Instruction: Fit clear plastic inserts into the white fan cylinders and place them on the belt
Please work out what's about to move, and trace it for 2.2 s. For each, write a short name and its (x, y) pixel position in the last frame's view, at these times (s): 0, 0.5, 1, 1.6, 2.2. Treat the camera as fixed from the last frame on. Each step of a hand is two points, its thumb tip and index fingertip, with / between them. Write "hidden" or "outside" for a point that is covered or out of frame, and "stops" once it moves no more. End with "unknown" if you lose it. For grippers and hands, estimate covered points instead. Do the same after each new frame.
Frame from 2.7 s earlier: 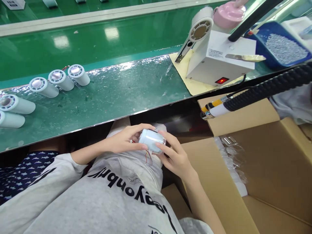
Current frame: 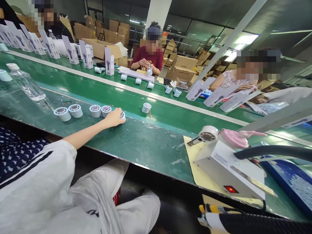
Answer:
white fan cylinder with wires: (120, 116) (131, 171) (136, 186) (139, 199) (137, 204)
clear plastic insert: hidden (158, 233) (144, 206) (143, 207) (142, 212)
left hand: (125, 121)/(123, 115) (145, 161)/(137, 175) (139, 192)/(141, 193) (131, 210)/(150, 198) (126, 214)/(152, 202)

